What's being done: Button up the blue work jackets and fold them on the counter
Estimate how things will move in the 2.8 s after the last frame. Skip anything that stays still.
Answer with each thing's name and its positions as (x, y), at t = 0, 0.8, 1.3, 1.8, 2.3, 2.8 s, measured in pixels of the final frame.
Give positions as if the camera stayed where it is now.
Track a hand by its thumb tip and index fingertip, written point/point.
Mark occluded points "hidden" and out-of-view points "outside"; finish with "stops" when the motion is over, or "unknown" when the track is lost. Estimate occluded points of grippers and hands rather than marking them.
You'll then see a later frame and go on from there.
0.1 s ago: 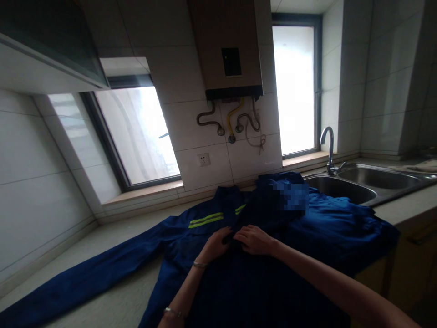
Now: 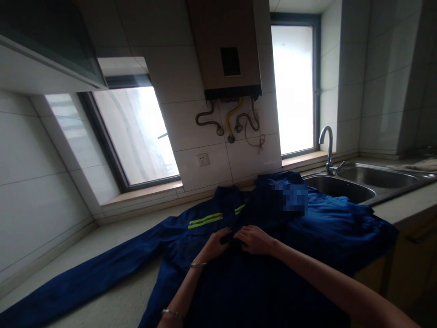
left hand: (226, 243)/(233, 230) (225, 234)/(231, 226) (231, 232)/(232, 234) (234, 236)/(237, 237) (235, 238)/(239, 237) (238, 243)/(243, 238)
right hand: (242, 247)/(235, 239) (240, 241)/(239, 241) (242, 240)/(240, 241) (244, 236)/(241, 237) (245, 234)/(238, 231) (247, 235)/(243, 236)

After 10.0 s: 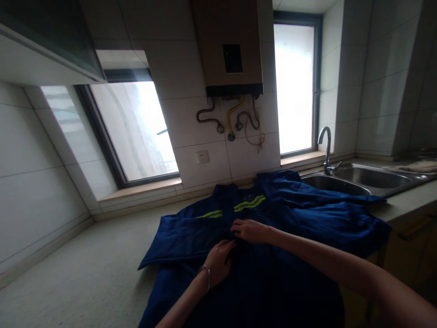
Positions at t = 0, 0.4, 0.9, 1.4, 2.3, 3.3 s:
left hand: (226, 261)/(238, 244) (225, 260)/(238, 243) (226, 259)/(238, 244) (227, 253)/(234, 240) (226, 246)/(233, 245) (225, 245)/(232, 232)

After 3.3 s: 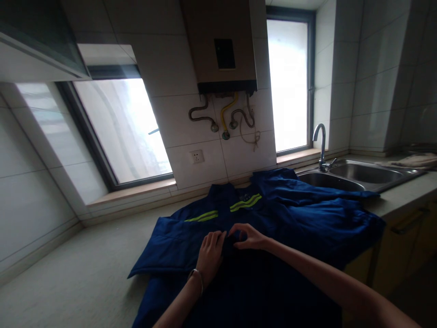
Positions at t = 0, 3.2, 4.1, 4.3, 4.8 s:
right hand: (235, 247)/(230, 236) (324, 288)/(318, 298) (305, 273)/(304, 272) (245, 215)/(243, 209) (239, 205)/(240, 199)

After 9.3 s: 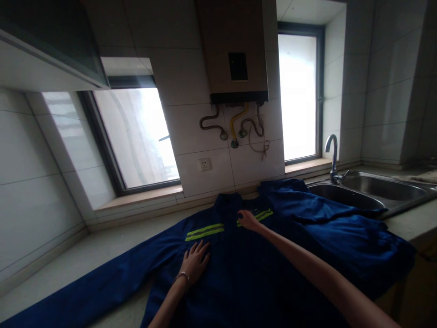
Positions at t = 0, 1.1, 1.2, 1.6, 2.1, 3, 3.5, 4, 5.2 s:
blue work jacket with yellow reflective stripes: (239, 268) (239, 273) (240, 274) (241, 275) (240, 274) (240, 272) (240, 275) stops
left hand: (208, 255)/(209, 243) (205, 252)/(206, 243) (202, 249)/(203, 239) (203, 245)/(206, 240) (225, 212)/(212, 205) (217, 223)/(216, 218) (218, 226)/(221, 227) unknown
right hand: (240, 219)/(237, 213) (244, 212)/(243, 211) (246, 216)/(246, 216) (246, 222)/(249, 228) (249, 228)/(247, 229) (257, 211)/(256, 210) (260, 210)/(259, 213) (258, 211)/(257, 216) (260, 208)/(258, 207)

